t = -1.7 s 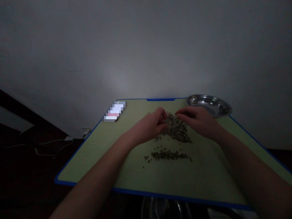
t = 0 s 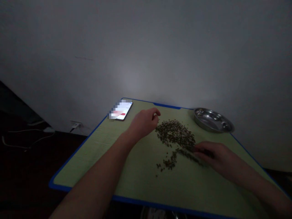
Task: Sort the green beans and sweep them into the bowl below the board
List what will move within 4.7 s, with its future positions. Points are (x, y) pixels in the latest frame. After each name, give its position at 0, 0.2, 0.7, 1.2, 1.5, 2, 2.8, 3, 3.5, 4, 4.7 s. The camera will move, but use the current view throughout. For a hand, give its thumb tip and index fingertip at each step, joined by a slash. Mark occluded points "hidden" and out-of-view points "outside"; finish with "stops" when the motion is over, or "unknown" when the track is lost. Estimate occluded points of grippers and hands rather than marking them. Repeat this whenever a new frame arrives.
clear plastic protractor: (192, 156) (191, 153) (188, 150) (169, 148) (169, 147) (183, 145) (197, 163) (196, 164) (195, 159) (195, 160) (202, 161)
left hand: (157, 117)/(160, 116) (156, 117)/(159, 116) (156, 118)/(159, 118) (155, 117)/(158, 116) (155, 117)/(158, 117) (156, 119)/(159, 119) (157, 121)/(160, 122) (158, 121)/(160, 122) (158, 123)/(161, 123) stops
right hand: (195, 153)/(193, 157) (192, 152)/(191, 155) (185, 144)/(183, 148) (167, 140)/(164, 136) (170, 141)/(164, 134) (185, 140)/(179, 133) (198, 160)/(192, 161) (199, 159)/(192, 162) (199, 157)/(191, 158) (198, 157)/(190, 156) (201, 154)/(193, 153)

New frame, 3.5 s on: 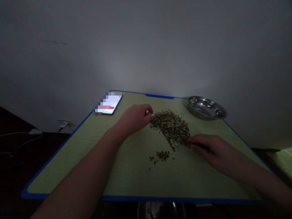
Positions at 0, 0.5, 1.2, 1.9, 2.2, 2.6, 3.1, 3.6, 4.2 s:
clear plastic protractor: (189, 148) (189, 149) (195, 150) (191, 152) (193, 155) (191, 156) (189, 147) (179, 146) (181, 154)
right hand: (192, 146)/(185, 147) (192, 146)/(183, 146) (195, 143)/(187, 143) (194, 147)/(185, 146) (197, 150)/(188, 147) (195, 151)/(186, 148) (189, 143)/(183, 143) (181, 141)/(174, 143) (182, 148)/(175, 150)

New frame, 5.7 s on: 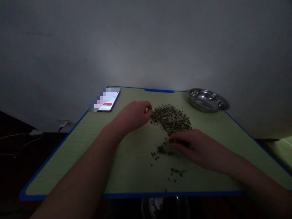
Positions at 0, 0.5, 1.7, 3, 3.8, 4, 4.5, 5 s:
clear plastic protractor: (174, 150) (178, 133) (193, 168) (193, 146) (189, 160) (190, 164) (185, 161) (185, 166)
left hand: (151, 111)/(151, 113) (151, 111)/(151, 114) (151, 114)/(152, 115) (109, 103)/(113, 103) (144, 110)/(138, 113) (142, 110)/(135, 112) (142, 112)/(136, 114) (142, 113)/(136, 114)
right hand: (174, 144)/(169, 147) (178, 132)/(174, 132) (195, 161)/(189, 162) (193, 141)/(187, 140) (192, 155)/(183, 153) (192, 158)/(184, 157) (187, 155)/(179, 155) (188, 162)/(179, 158)

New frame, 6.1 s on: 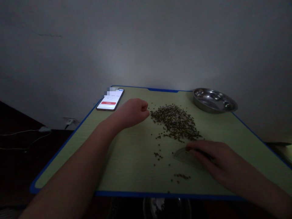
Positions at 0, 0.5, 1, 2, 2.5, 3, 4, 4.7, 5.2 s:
clear plastic protractor: (188, 156) (188, 156) (191, 151) (179, 153) (173, 150) (170, 145) (162, 166) (194, 155) (198, 146)
right hand: (191, 151)/(183, 150) (191, 152)/(183, 154) (195, 148)/(186, 146) (180, 148)/(179, 154) (175, 146)/(173, 151) (172, 141)/(168, 144) (161, 157)/(157, 162) (194, 149)/(188, 151) (199, 140)/(196, 145)

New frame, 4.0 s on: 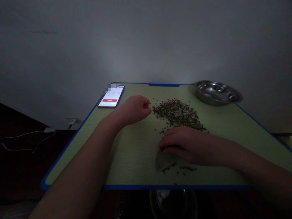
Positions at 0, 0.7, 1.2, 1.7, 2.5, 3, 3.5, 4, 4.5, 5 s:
clear plastic protractor: (167, 159) (199, 147) (202, 138) (185, 142) (178, 148) (165, 147) (155, 142) (151, 139) (155, 133) (141, 148)
pile of green beans mixed with grains: (177, 114) (177, 114) (178, 114) (169, 108) stops
left hand: (148, 111)/(141, 112) (147, 111)/(142, 113) (147, 111)/(141, 112) (148, 111)/(141, 113) (147, 110)/(142, 114) (146, 110)/(141, 114) (145, 109)/(142, 114) (142, 108)/(140, 112) (132, 101)/(131, 105) (125, 98)/(125, 101)
right hand: (165, 151)/(161, 155) (199, 142)/(192, 144) (203, 133)/(200, 138) (186, 138)/(182, 141) (176, 137)/(170, 134) (166, 138)/(161, 135) (157, 133)/(152, 130) (152, 129)/(148, 124) (156, 127)/(149, 130) (140, 141)/(135, 147)

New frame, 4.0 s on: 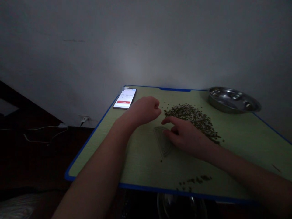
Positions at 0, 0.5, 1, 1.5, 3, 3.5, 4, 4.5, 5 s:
clear plastic protractor: (164, 141) (171, 136) (156, 149) (149, 127) (200, 140) (188, 149) (180, 135) (162, 141) (154, 143)
left hand: (156, 110)/(154, 114) (147, 103)/(145, 107) (141, 100)/(140, 103) (139, 98)/(139, 101) (135, 94)/(135, 99) (137, 96)/(137, 101) stops
right hand: (166, 132)/(161, 126) (173, 130)/(165, 132) (156, 142)/(150, 148) (149, 124)/(143, 126) (192, 129)/(186, 131) (186, 139)/(177, 139) (178, 130)/(175, 132) (159, 138)/(160, 142) (151, 134)/(153, 140)

